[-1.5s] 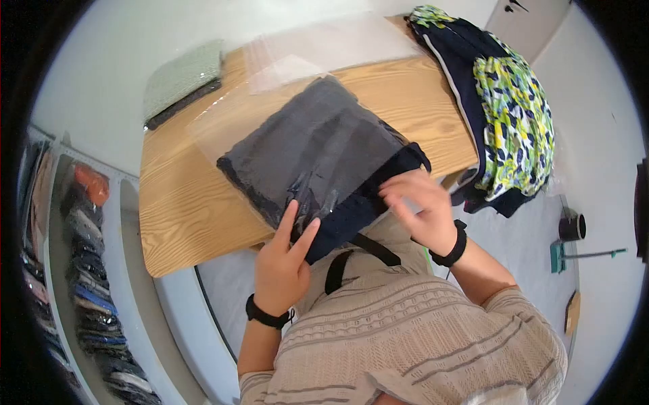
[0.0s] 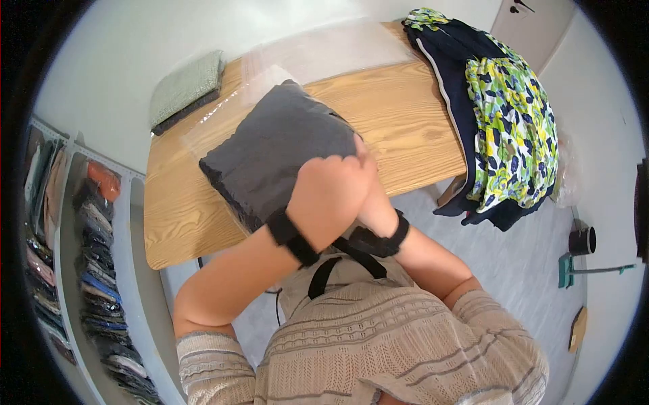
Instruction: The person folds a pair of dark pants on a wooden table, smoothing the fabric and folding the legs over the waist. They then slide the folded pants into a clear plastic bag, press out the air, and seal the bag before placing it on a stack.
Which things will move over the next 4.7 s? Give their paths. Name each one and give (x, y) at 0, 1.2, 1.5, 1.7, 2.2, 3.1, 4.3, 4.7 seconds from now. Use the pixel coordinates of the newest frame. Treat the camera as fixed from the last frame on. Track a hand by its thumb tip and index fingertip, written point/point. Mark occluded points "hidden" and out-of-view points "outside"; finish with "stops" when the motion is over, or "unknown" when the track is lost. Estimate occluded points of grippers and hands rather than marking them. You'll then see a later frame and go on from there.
folded dark pants: (284, 157) (266, 162) (238, 155) (232, 150) (225, 149) (222, 149) (232, 177) (232, 174)
clear plastic bag: (276, 150) (260, 160) (236, 160) (233, 158) (233, 164) (234, 168) (243, 197) (240, 192)
left hand: (356, 184)/(357, 172) (268, 252)/(268, 257) (264, 252)/(264, 256) (262, 252)/(263, 255) (251, 260)/(251, 264) (239, 262)/(243, 269) (210, 292)/(201, 277) (212, 267)/(209, 252)
right hand: (338, 172)/(357, 132) (281, 208)/(268, 202) (261, 205)/(239, 192) (260, 211)/(232, 185) (241, 226)/(220, 208) (268, 215)/(259, 183) (363, 210)/(340, 195) (326, 201)/(310, 187)

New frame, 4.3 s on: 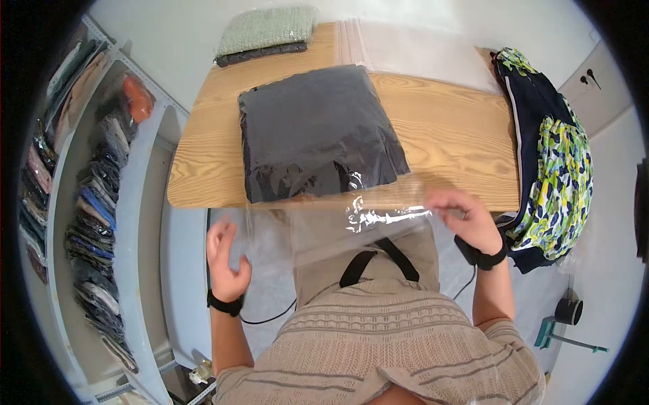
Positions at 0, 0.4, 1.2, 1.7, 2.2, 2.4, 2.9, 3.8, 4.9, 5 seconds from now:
folded dark pants: (317, 136) (319, 132) (370, 106) (395, 116) (385, 136) (384, 136) (381, 135) (385, 125) (372, 114) (371, 116)
clear plastic bag: (322, 160) (323, 154) (375, 78) (397, 116) (385, 140) (384, 139) (381, 139) (385, 128) (372, 115) (371, 117)
left hand: (246, 253)/(242, 233) (259, 225)/(265, 207) outside (296, 127)/(308, 137) (302, 185)/(315, 196) (297, 176)/(309, 189) (298, 164)/(306, 178) (338, 166)/(342, 120) (347, 168)/(363, 136) (349, 161)/(363, 131)
right hand: (442, 215)/(429, 194) (414, 195)/(406, 176) (547, 0)/(534, 1) (502, 138)/(490, 149) (474, 187)/(463, 193) (474, 179)/(462, 190) (467, 166)/(459, 176) (394, 194)/(387, 162) (414, 170)/(391, 152) (414, 160)/(392, 137)

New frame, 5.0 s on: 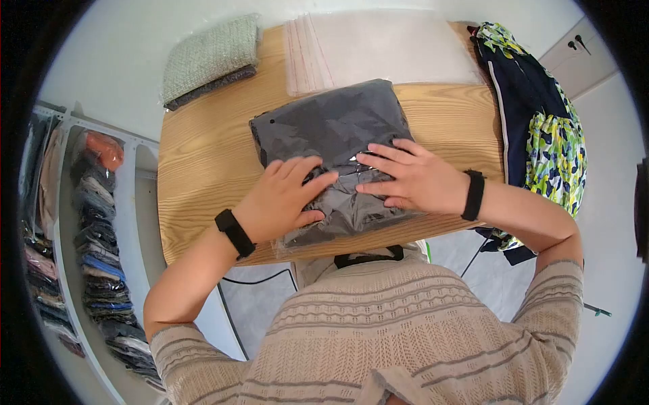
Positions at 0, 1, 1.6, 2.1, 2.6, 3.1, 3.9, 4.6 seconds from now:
folded dark pants: (337, 160) (334, 155) (335, 155) (338, 159) (341, 174) (345, 190) (346, 205) (287, 114)
clear plastic bag: (337, 162) (334, 157) (335, 157) (338, 161) (341, 176) (345, 192) (346, 205) (287, 114)
right hand: (387, 208)/(361, 189) (375, 185)/(349, 169) (382, 174)/(351, 140) (380, 179)/(352, 147) (414, 214)/(392, 190) (420, 240)/(407, 217) (460, 204)/(457, 183) (371, 74)/(360, 70)

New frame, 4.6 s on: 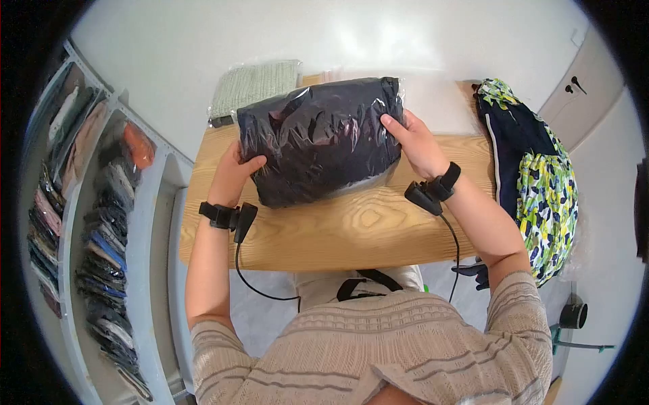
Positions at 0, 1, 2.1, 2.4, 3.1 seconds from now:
folded dark pants: (320, 140) (249, 84) (249, 91) (246, 105) (243, 94)
clear plastic bag: (320, 140) (249, 84) (249, 91) (246, 105) (243, 94)
left hand: (260, 151)/(260, 134) (209, 107)/(208, 122) (235, 106)/(242, 108) (231, 124)/(239, 128) (219, 115)/(229, 134)
right hand: (383, 117)/(376, 114) (289, 59)/(290, 67) (284, 65)/(280, 73) (282, 67)/(278, 79) (280, 61)/(284, 71)

